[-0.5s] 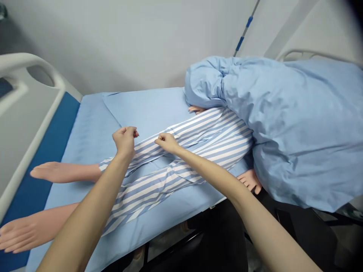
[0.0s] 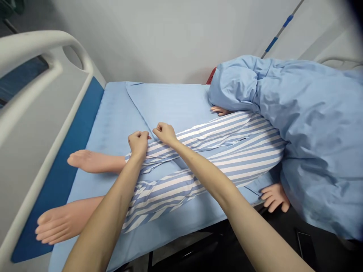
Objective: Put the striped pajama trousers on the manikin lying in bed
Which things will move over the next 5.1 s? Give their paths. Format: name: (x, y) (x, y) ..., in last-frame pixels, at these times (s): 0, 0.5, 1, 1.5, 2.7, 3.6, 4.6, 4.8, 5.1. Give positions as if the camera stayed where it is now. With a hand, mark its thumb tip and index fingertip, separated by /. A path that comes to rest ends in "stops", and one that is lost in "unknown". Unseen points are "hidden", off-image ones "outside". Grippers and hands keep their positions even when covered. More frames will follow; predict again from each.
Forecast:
left hand: (147, 133)/(147, 138) (155, 134)/(157, 141) (173, 132)/(173, 138) (196, 130)/(196, 137) (210, 128)/(206, 133) (151, 188)/(144, 200) (167, 166)/(165, 178) (180, 155)/(180, 165) (194, 160)/(194, 170)
right hand: (153, 128)/(158, 131) (168, 126)/(172, 129) (196, 109)/(200, 115) (219, 103)/(213, 112) (238, 105)/(237, 113) (161, 174)/(173, 178) (185, 168)/(189, 173) (190, 161)/(197, 168) (197, 157)/(206, 167)

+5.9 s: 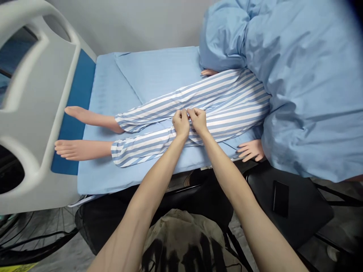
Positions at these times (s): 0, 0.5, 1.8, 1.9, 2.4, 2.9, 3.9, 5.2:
left hand: (184, 109)/(186, 119) (190, 114)/(189, 119) (223, 91)/(218, 98) (226, 89)/(222, 98) (227, 99)/(221, 105) (131, 131)/(126, 138) (145, 121)/(144, 126) (205, 115)/(204, 119)
right hand: (187, 107)/(195, 118) (200, 108)/(210, 117) (230, 95)/(233, 104) (232, 94)/(234, 103) (246, 92)/(247, 101) (244, 100)/(247, 105) (150, 120)/(154, 127) (214, 96)/(221, 106)

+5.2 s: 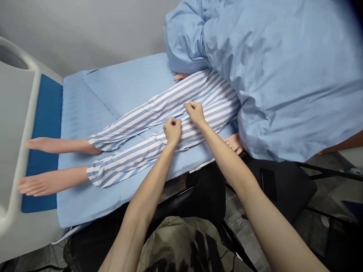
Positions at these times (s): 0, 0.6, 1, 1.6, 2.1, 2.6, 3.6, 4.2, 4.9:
left hand: (179, 122)/(178, 127) (200, 110)/(196, 116) (202, 111)/(199, 117) (111, 148)/(107, 159) (100, 153)/(98, 164) (117, 144)/(114, 154) (138, 136)/(134, 143) (177, 121)/(175, 124) (197, 113)/(195, 116)
right hand: (182, 103)/(191, 112) (203, 99)/(207, 107) (215, 91)/(218, 98) (207, 103)/(211, 107) (106, 151)/(116, 154) (120, 139)/(131, 142) (160, 117)/(170, 127) (191, 100)/(197, 113) (214, 87)/(217, 99)

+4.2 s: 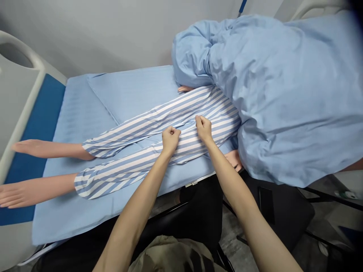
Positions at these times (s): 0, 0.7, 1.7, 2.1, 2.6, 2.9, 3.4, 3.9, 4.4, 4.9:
left hand: (178, 132)/(175, 136) (199, 126)/(196, 129) (95, 156)/(82, 163) (92, 160)/(86, 167) (104, 156)/(98, 164) (109, 154)/(103, 161) (126, 147)/(122, 154) (166, 135)/(161, 139) (178, 123)/(177, 129) (185, 124)/(186, 134)
right hand: (194, 115)/(199, 127) (217, 103)/(219, 115) (202, 116)/(206, 122) (90, 160)/(101, 166) (100, 148)/(114, 154) (126, 145)/(139, 149) (152, 132)/(163, 137) (169, 129)/(177, 135) (189, 124)/(195, 129) (199, 114)/(205, 123)

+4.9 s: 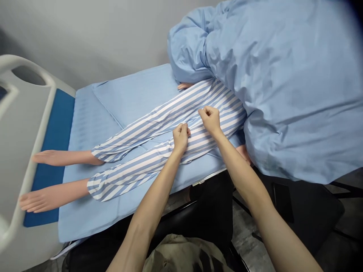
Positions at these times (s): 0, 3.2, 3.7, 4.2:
left hand: (186, 123)/(188, 133) (78, 171)/(85, 162) (73, 170)/(89, 159) (70, 170)/(84, 158)
right hand: (199, 111)/(207, 119) (94, 166)/(94, 153) unknown

